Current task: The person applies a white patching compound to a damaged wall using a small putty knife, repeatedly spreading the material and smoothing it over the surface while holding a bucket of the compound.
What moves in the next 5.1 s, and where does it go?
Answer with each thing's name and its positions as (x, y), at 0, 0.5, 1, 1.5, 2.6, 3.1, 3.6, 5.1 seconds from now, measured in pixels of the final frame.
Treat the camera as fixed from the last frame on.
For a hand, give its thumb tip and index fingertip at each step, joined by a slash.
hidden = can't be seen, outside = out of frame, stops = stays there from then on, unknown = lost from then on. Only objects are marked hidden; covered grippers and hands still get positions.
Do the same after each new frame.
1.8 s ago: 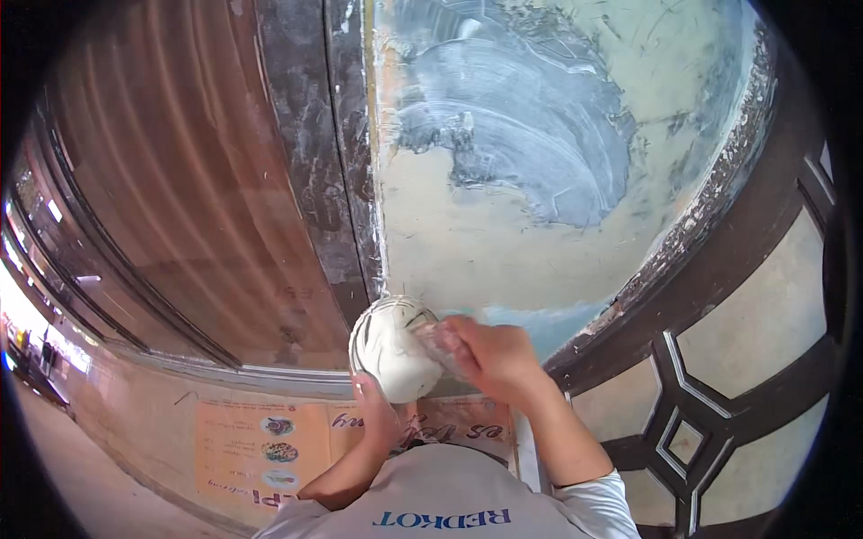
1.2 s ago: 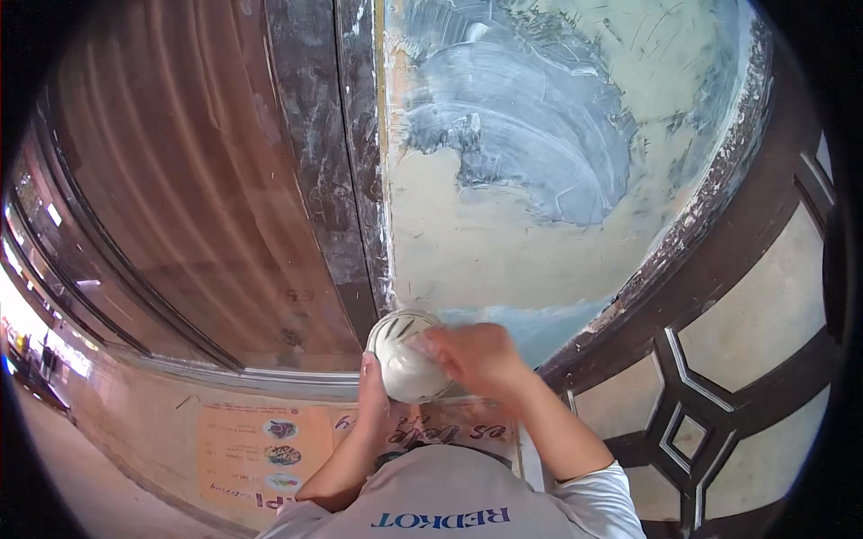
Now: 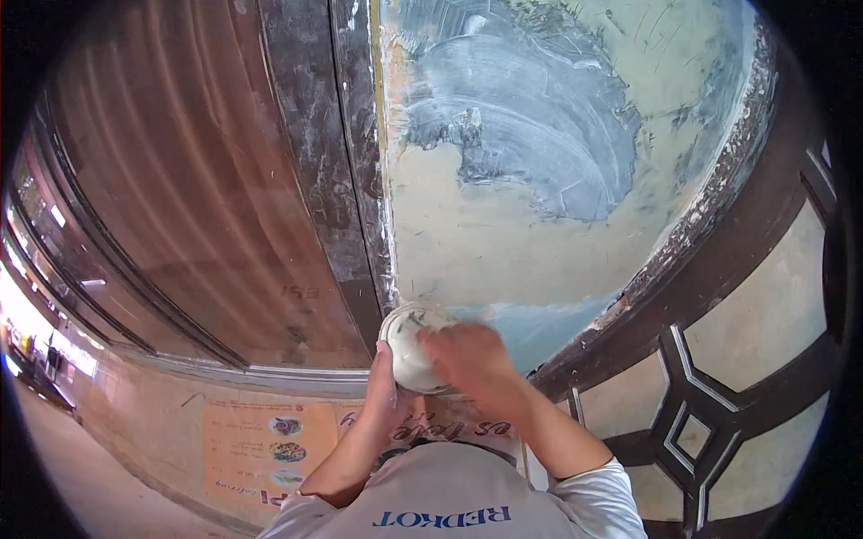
round tub of white compound: (415, 348) (420, 343) (425, 334) (420, 330) (432, 329) (431, 330) (429, 337) (412, 330)
red putty scraper: (437, 346) (448, 321) (451, 313) (459, 334) (494, 302) (493, 301) (479, 304) (523, 298)
left hand: (377, 343)/(407, 334) (371, 340)/(404, 329) (365, 330)/(407, 317) (361, 330)/(403, 315) (365, 330)/(410, 315) (365, 331)/(410, 315) (365, 338)/(406, 321) (347, 337)/(384, 316)
right hand: (443, 349)/(433, 329) (460, 323)/(455, 307) (481, 323)/(476, 307) (489, 356)/(471, 337) (516, 315)/(508, 299) (516, 316)/(509, 301) (508, 328)/(494, 311) (541, 303)/(540, 291)

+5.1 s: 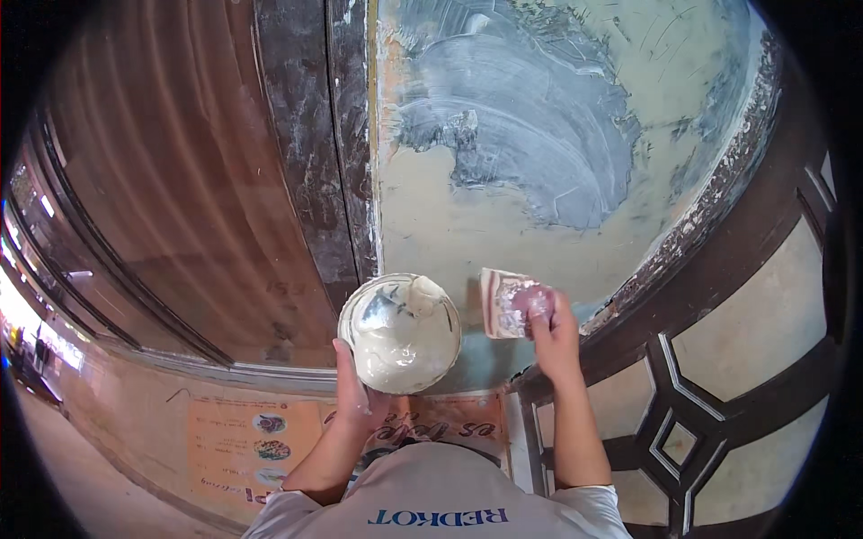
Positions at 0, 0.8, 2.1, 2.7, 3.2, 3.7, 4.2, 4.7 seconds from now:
round tub of white compound: (399, 333) (405, 342) (394, 349) (376, 344) (400, 350) (399, 348) (397, 346) (390, 347)
red putty scraper: (512, 303) (464, 314) (434, 326) (438, 372) (426, 340) (435, 327) (432, 334) (429, 322)
left hand: (333, 339)/(371, 318) (356, 373)/(375, 346) (340, 344)/(377, 331) (335, 351)/(357, 332) (347, 349)/(385, 335) unknown
right hand: (531, 309)/(530, 297) (485, 318)/(485, 278) (457, 339)/(433, 318) (441, 346)/(433, 333) (426, 338)/(427, 315) (438, 319)/(439, 303) (439, 325)/(437, 306) (463, 324)/(452, 311)

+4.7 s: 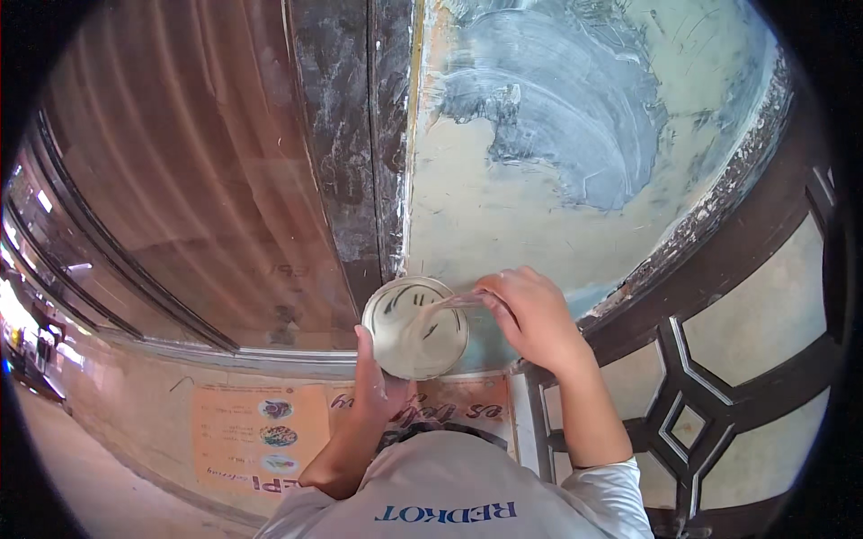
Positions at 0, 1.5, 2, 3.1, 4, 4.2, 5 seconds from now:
round tub of white compound: (415, 327) (490, 331) (522, 334) (523, 329) (470, 331) (456, 321) (465, 313)
red putty scraper: (461, 300) (549, 295) (579, 318) (593, 306) (538, 303) (535, 317) (544, 309)
left hand: (360, 324)/(401, 309) (434, 323)/(471, 304) (474, 323)/(501, 304) (481, 341)/(499, 315) (410, 335)/(445, 311) (398, 328)/(431, 303) (415, 326)/(436, 301)
right hand: (496, 303)/(485, 289) (566, 323)/(564, 303) (589, 300)/(571, 281) (603, 295)/(597, 277) (545, 297)/(557, 277) (554, 321)/(553, 306) (554, 337)/(556, 313)

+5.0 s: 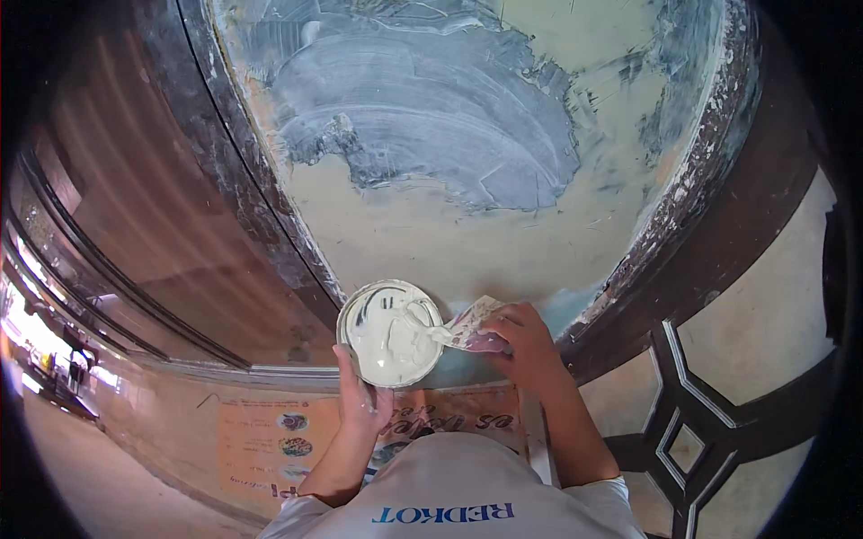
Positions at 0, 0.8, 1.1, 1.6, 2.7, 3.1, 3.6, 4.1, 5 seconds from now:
round tub of white compound: (391, 333) (429, 340) (431, 338) (419, 339) (410, 343) (396, 350) (402, 347) (397, 349) (418, 347)
red putty scraper: (475, 326) (517, 303) (556, 268) (566, 237) (508, 247) (515, 235) (506, 243) (550, 238) (511, 244)
left hand: (334, 346)/(366, 322) (370, 345)/(405, 320) (373, 341)/(406, 316) (359, 341)/(394, 318) (350, 346)/(383, 323) (336, 352)/(370, 329) (343, 347)/(376, 326) (339, 350)/(374, 327) (361, 345)/(397, 324)
right hand: (491, 355)/(486, 330) (527, 314)/(531, 302) (560, 272)/(570, 271) (575, 235)/(583, 236) (522, 252)/(534, 244) (526, 236)/(534, 233) (522, 246)/(533, 241) (566, 243)/(566, 243) (529, 248)/(538, 243)

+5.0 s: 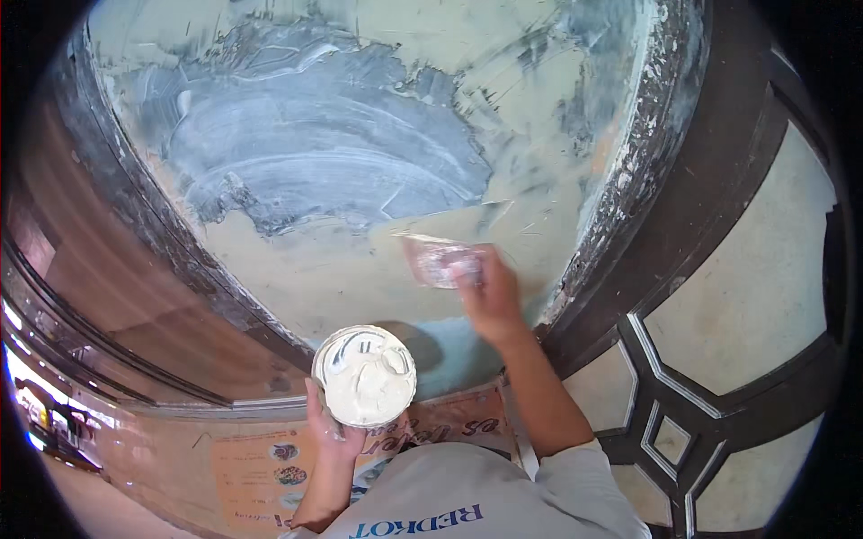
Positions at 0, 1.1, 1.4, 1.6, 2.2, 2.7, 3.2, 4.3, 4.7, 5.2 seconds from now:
round tub of white compound: (364, 376) (380, 378) (373, 381) (368, 383) (378, 381) (363, 387) (357, 387) (380, 390) (387, 389) (401, 387)
red putty scraper: (442, 263) (407, 268) (454, 250) (505, 242) (423, 260) (516, 249) (464, 251) (474, 242) (506, 245) (555, 250)
right hand: (460, 265)/(472, 257) (425, 289)/(427, 263) (467, 266)/(477, 245) (517, 253)/(524, 244) (443, 264)/(454, 257) (536, 257)/(538, 251) (473, 258)/(483, 249) (491, 247)/(497, 238) (536, 249)/(536, 237) (577, 255)/(574, 243)

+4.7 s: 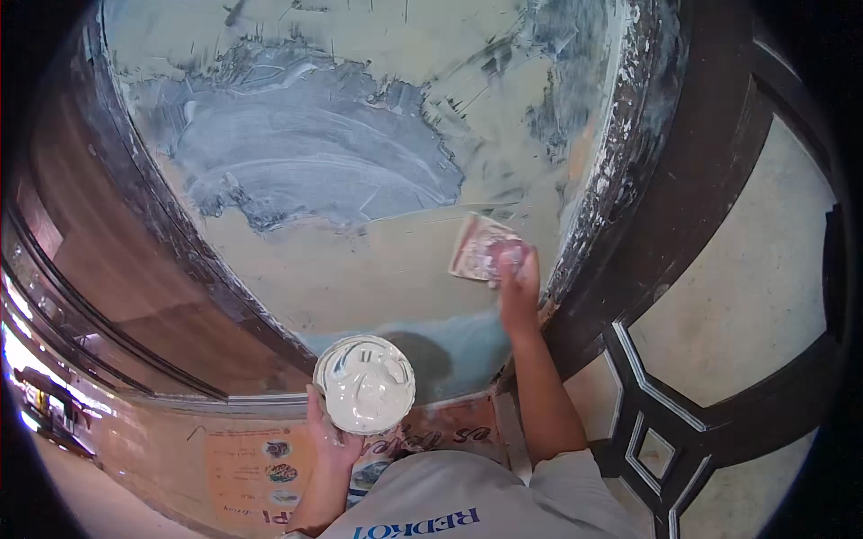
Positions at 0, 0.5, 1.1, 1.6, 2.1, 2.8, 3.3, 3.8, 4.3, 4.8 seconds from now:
round tub of white compound: (365, 384) (378, 382) (394, 365) (382, 390) (324, 386) (301, 375) (278, 363) (275, 363) (277, 365) (282, 366)
red putty scraper: (485, 249) (534, 255) (462, 336) (424, 325) (371, 308) (344, 349) (361, 331) (305, 358) (277, 348) (271, 370)
left hand: (306, 387)/(338, 365) (318, 385)/(351, 363) (328, 371)/(365, 346) (320, 396)/(347, 372) (270, 389)/(303, 369) (255, 371)/(286, 355) (233, 366)/(262, 346) (230, 366)/(262, 350) (235, 368)/(269, 353) (241, 366)/(277, 351)
right hand: (513, 254)/(515, 242) (556, 261)/(555, 249) (470, 318)/(453, 304) (434, 310)/(422, 302) (389, 309)/(397, 291) (364, 369)/(354, 351) (378, 332)/(382, 311) (318, 359)/(323, 349) (289, 350)/(288, 336) (290, 359)/(281, 339)

